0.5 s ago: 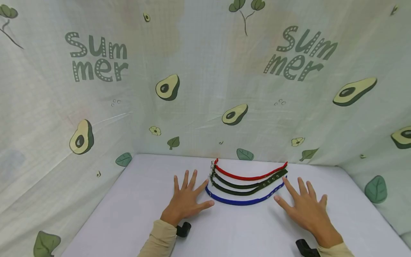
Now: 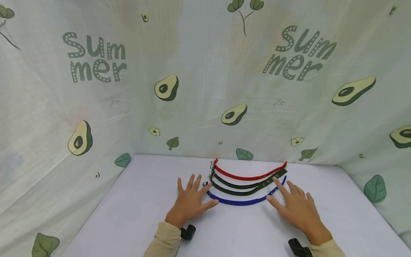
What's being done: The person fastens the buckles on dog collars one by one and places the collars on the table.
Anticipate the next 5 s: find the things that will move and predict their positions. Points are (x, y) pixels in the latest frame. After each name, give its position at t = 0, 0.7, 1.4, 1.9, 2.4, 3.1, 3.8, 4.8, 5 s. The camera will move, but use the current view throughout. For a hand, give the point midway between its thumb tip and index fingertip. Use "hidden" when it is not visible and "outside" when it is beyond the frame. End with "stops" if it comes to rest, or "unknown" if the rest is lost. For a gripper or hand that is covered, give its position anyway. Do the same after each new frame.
left hand: (215, 195) (216, 194) (211, 189) (211, 188) (212, 190) (212, 192) (210, 193) (204, 191) (203, 190)
right hand: (275, 191) (275, 187) (276, 187) (276, 188) (274, 190) (275, 193) (276, 194) (283, 190) (284, 190)

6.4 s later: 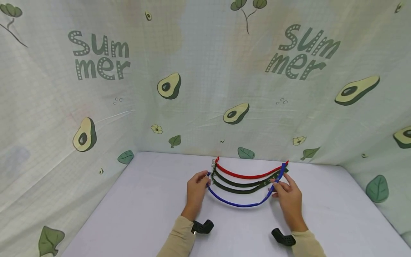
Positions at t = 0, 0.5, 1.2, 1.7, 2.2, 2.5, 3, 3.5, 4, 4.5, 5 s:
blue dog collar: (247, 206) (248, 210) (247, 211) (247, 213) (247, 217) (247, 220) (247, 222) (244, 229) (240, 233) (239, 237) (240, 238)
left hand: (209, 176) (213, 176) (213, 176) (213, 175) (215, 177) (216, 177) (219, 178) (221, 180) (224, 181) (227, 184) (231, 185)
right hand: (284, 178) (282, 179) (279, 179) (275, 181) (272, 181) (269, 182) (265, 183) (255, 186) (246, 191) (241, 194) (241, 194)

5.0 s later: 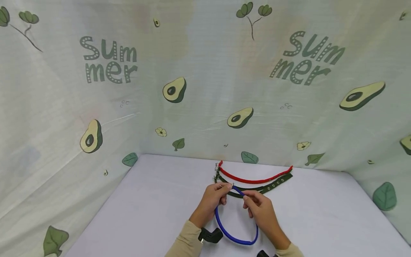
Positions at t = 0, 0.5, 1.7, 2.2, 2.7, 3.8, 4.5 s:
blue dog collar: (244, 243) (244, 243) (247, 246) (245, 240) (242, 234) (245, 232) (243, 224)
left hand: (234, 189) (238, 193) (243, 189) (237, 187) (230, 182) (248, 196) (247, 193)
right hand: (245, 198) (243, 198) (244, 198) (244, 198) (245, 199) (253, 193) (261, 186)

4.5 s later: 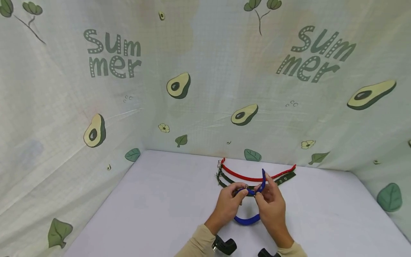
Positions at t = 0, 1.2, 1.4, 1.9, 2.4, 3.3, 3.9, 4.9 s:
blue dog collar: (246, 222) (245, 227) (245, 227) (244, 229) (245, 230) (246, 228) (245, 225) (248, 228)
left hand: (250, 191) (248, 188) (249, 188) (249, 188) (246, 186) (243, 184) (239, 182) (253, 190)
right hand: (265, 185) (259, 187) (258, 188) (255, 187) (253, 188) (253, 192) (253, 191) (257, 190)

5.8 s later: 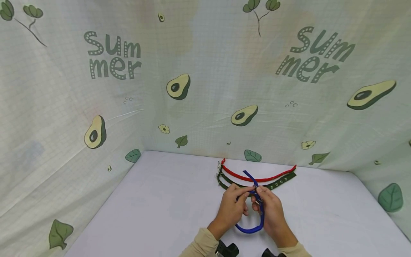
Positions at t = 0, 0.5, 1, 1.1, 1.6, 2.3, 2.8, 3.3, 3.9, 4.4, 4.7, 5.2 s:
left hand: (254, 194) (253, 192) (251, 191) (251, 190) (251, 191) (247, 188) (248, 188) (248, 190) (251, 193) (252, 195) (252, 195) (250, 192)

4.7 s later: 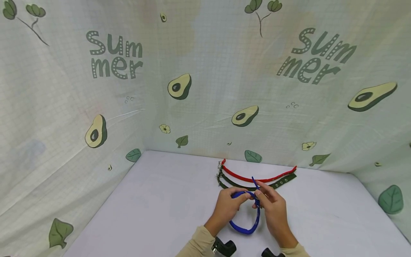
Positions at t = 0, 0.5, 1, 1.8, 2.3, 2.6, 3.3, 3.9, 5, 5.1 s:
left hand: (252, 195) (250, 193) (248, 193) (248, 192) (248, 192) (249, 193) (250, 193) (250, 194) (246, 190) (245, 190)
right hand: (259, 187) (260, 185) (258, 188) (255, 192) (255, 192) (255, 193) (255, 194) (255, 195) stops

